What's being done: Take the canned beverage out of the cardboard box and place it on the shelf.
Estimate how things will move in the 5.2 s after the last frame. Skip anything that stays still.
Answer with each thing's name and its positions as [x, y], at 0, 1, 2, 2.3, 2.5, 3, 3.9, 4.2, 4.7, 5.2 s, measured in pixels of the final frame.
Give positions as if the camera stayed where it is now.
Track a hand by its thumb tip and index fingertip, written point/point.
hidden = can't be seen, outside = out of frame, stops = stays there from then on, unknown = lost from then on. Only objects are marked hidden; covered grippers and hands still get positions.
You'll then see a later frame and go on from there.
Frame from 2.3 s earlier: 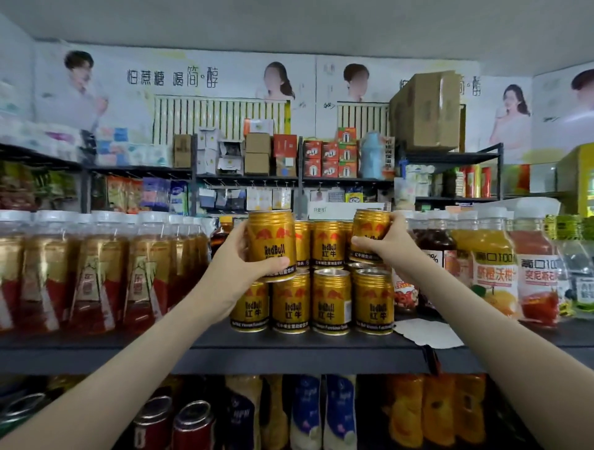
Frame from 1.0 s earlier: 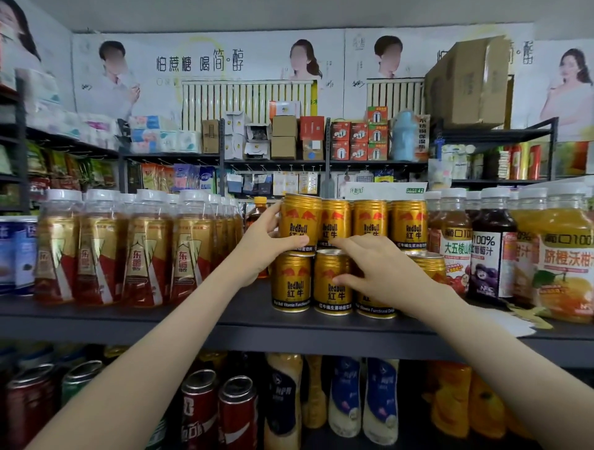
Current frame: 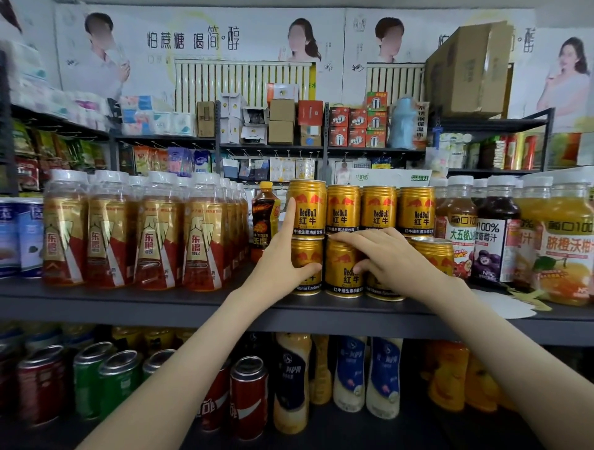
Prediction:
left hand: [325, 262]/[291, 194] outside unknown
right hand: [351, 261]/[332, 230] outside outside outside outside outside outside outside outside outside

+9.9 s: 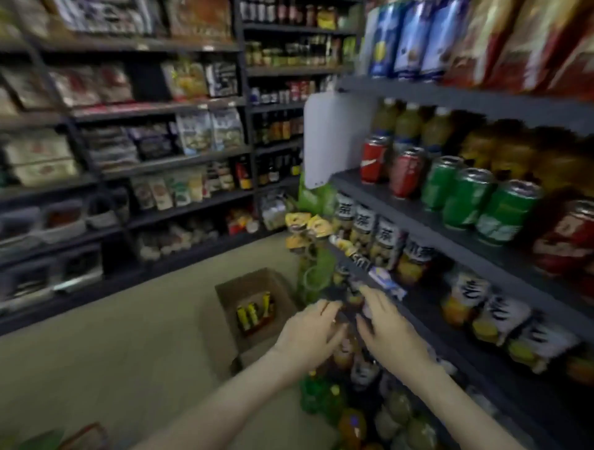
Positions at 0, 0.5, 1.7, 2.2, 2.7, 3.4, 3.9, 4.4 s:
gold Red Bull can: hidden [245, 352] [245, 352] [246, 352] [242, 289] [276, 195] outside hidden
left hand: [347, 321]/[343, 297] [204, 313]/[204, 298] [233, 341]/[230, 331] [237, 331]/[235, 325] [240, 295]/[243, 288] [280, 214]/[284, 205] outside unknown
right hand: [355, 313]/[357, 279] [245, 301]/[241, 279] [257, 357]/[243, 350] [254, 356]/[246, 346] [250, 303]/[243, 289] [276, 210]/[294, 196] outside unknown

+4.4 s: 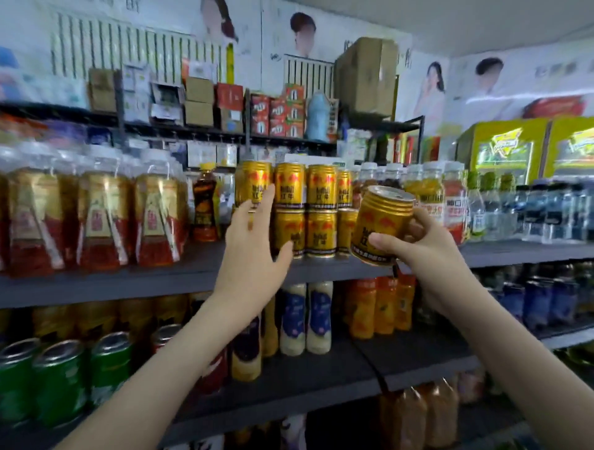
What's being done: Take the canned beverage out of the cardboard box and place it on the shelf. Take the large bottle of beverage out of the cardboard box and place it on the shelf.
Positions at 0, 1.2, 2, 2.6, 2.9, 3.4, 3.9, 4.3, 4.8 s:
gold Red Bull can: [381, 225] [352, 188] stops
left hand: [293, 235]/[270, 177] [306, 229]/[251, 181] [299, 235]/[267, 202] outside unknown
right hand: [367, 235]/[387, 204] [339, 213]/[353, 180] [343, 229]/[364, 191] outside unknown

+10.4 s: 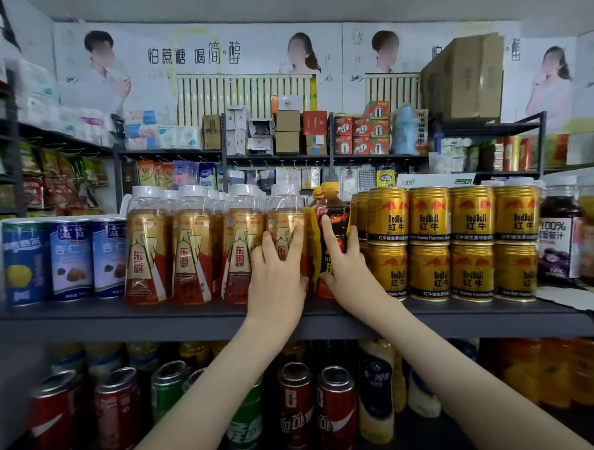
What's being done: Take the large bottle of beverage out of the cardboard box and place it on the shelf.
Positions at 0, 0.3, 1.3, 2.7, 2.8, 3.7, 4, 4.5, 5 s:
yellow-capped Hi-Tiger bottle: [331, 241] [322, 237] [294, 247] stops
left hand: [305, 272]/[298, 220] [300, 289]/[293, 226] [270, 346]/[277, 306] outside outside outside outside outside [200, 436]/[178, 323]
right hand: [322, 269]/[328, 212] [316, 279]/[319, 214] [284, 324]/[282, 285] outside outside outside outside outside outside/[305, 324]

